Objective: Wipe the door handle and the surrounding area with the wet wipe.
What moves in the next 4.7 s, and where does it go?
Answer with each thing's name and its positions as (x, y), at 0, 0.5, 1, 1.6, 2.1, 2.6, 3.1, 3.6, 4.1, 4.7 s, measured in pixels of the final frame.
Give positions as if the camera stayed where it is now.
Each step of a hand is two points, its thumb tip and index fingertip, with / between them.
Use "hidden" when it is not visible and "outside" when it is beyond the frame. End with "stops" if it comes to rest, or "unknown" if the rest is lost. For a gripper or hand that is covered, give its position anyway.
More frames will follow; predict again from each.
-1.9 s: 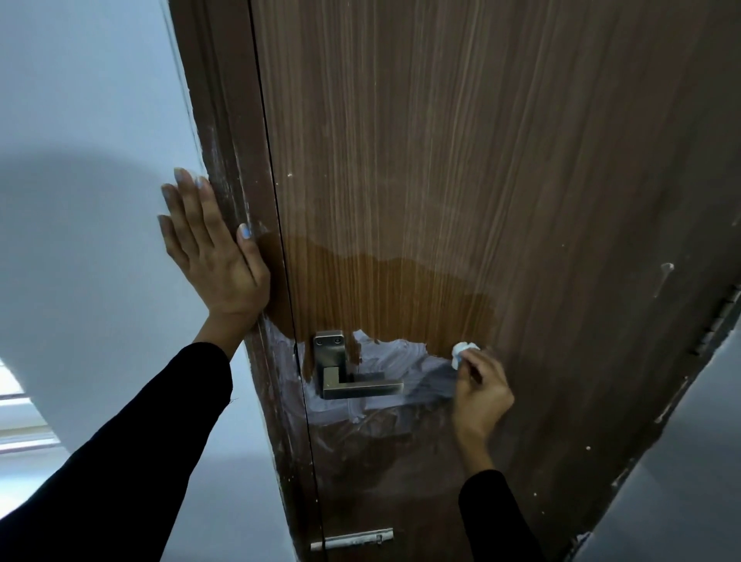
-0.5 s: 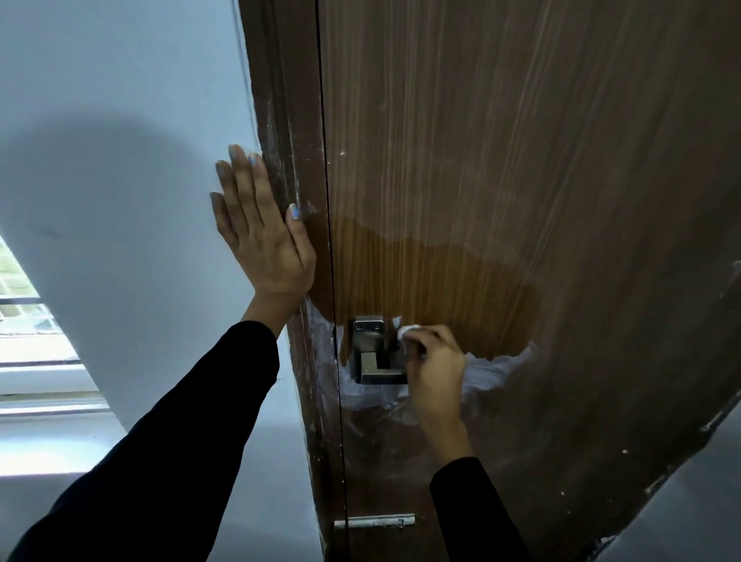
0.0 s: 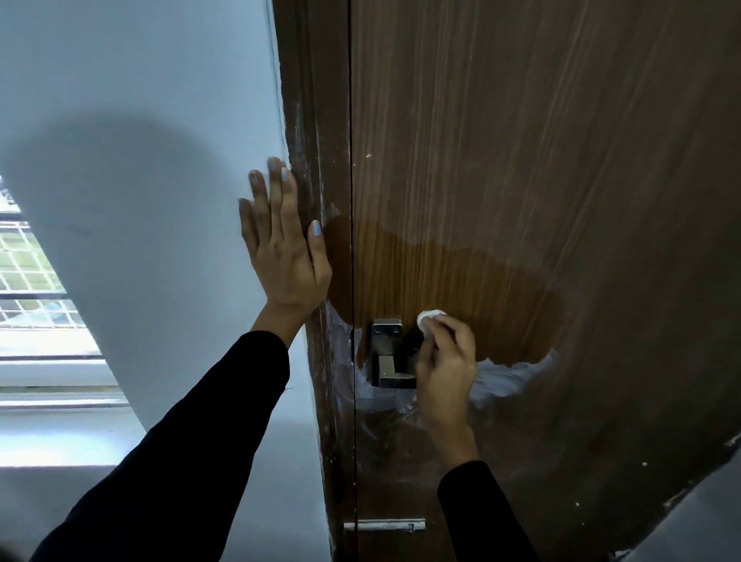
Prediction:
crumpled white wet wipe: (430, 319) (367, 310) (342, 298) (353, 336) (356, 338) (338, 371) (358, 392) (357, 399) (336, 404) (360, 422)
left hand: (312, 212)/(282, 165) (296, 224)/(285, 176) (294, 237)/(286, 183) (306, 245)/(298, 198) stops
right hand: (427, 341)/(425, 321) (361, 344)/(364, 317) (330, 336)/(339, 304) (335, 374)/(350, 339) (326, 381)/(350, 340) (323, 415)/(334, 371) (322, 431)/(355, 383) (325, 426)/(360, 391) (318, 444)/(333, 404) (340, 450)/(360, 414)

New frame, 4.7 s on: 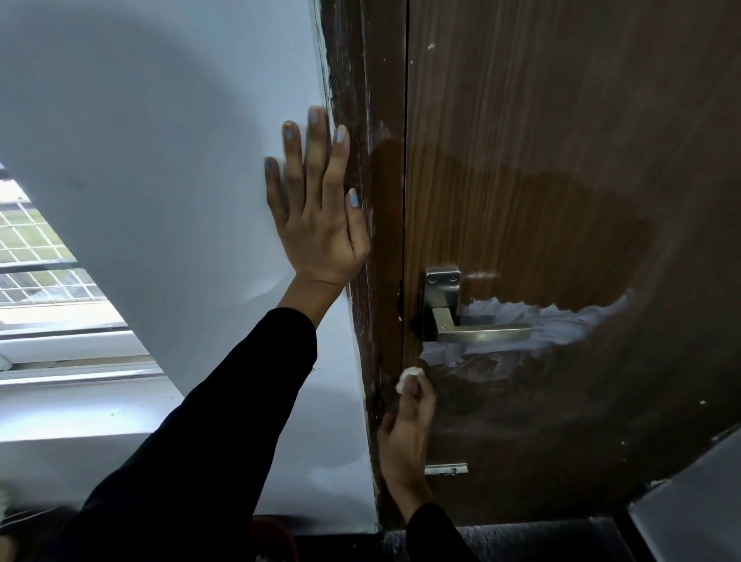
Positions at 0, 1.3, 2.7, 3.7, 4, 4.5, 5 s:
crumpled white wet wipe: (409, 378) (458, 360) (463, 319) (469, 317) (513, 326) (527, 320) (560, 321)
left hand: (351, 176)/(336, 123) (352, 178)/(337, 122) (350, 182)/(336, 124) (351, 184)/(336, 124) (350, 184)/(338, 124) (362, 184)/(335, 129) (367, 143)/(330, 85)
right hand: (389, 407)/(408, 370) (454, 365)/(467, 355) (414, 386)/(444, 334) (414, 380)/(446, 334) (454, 371)/(493, 333) (512, 343)/(524, 318) (561, 338)/(556, 322)

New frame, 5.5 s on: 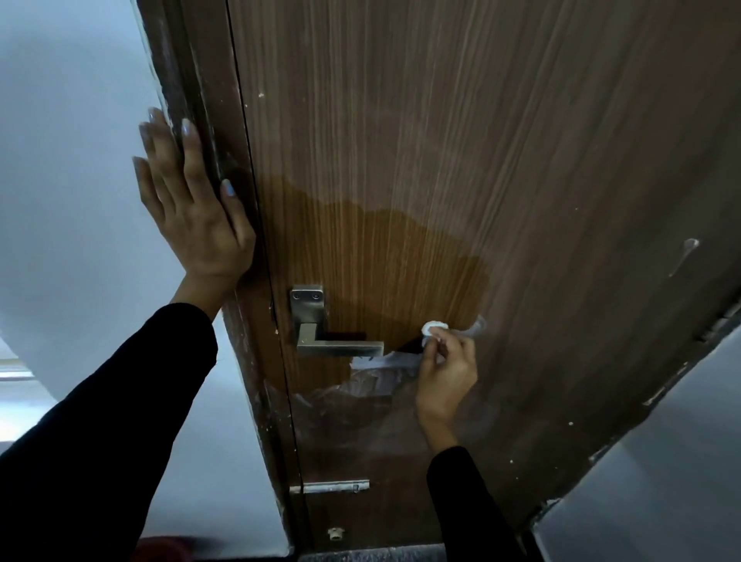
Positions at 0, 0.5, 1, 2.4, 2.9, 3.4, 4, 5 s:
crumpled white wet wipe: (433, 330) (428, 338) (451, 346) (434, 349) (443, 375) (408, 358) (365, 372) (357, 374)
right hand: (431, 340)/(431, 329) (429, 350)/(427, 337) (451, 354)/(455, 342) (417, 373)/(435, 346) (405, 396)/(438, 372) (368, 389)/(402, 357) (351, 406)/(361, 366) (354, 380)/(356, 377)

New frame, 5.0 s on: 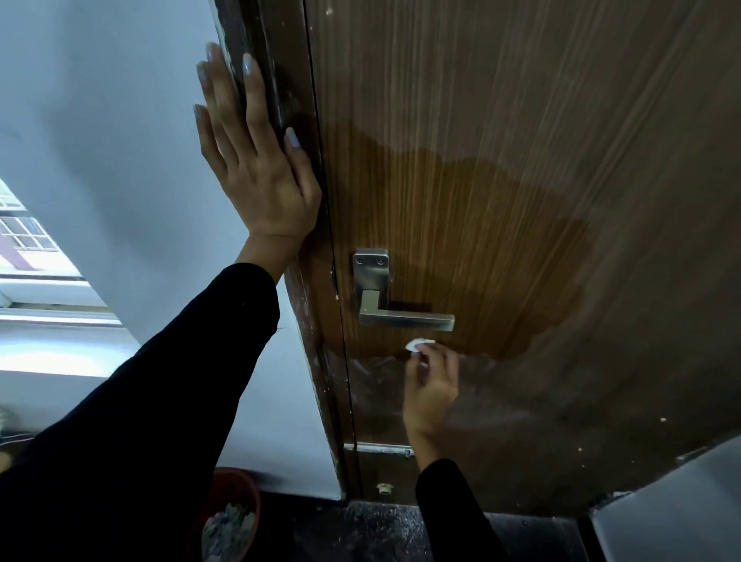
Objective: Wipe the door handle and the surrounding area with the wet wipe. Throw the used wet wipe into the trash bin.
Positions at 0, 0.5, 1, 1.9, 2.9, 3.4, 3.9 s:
crumpled white wet wipe: (419, 345) (428, 366) (430, 365) (396, 360) (378, 408) (248, 520) hidden
right hand: (416, 352)/(417, 348) (430, 372)/(430, 366) (426, 366)/(433, 365) (388, 364)/(401, 359) (381, 411)/(373, 410) (254, 527)/(246, 530) (204, 542)/(195, 544)

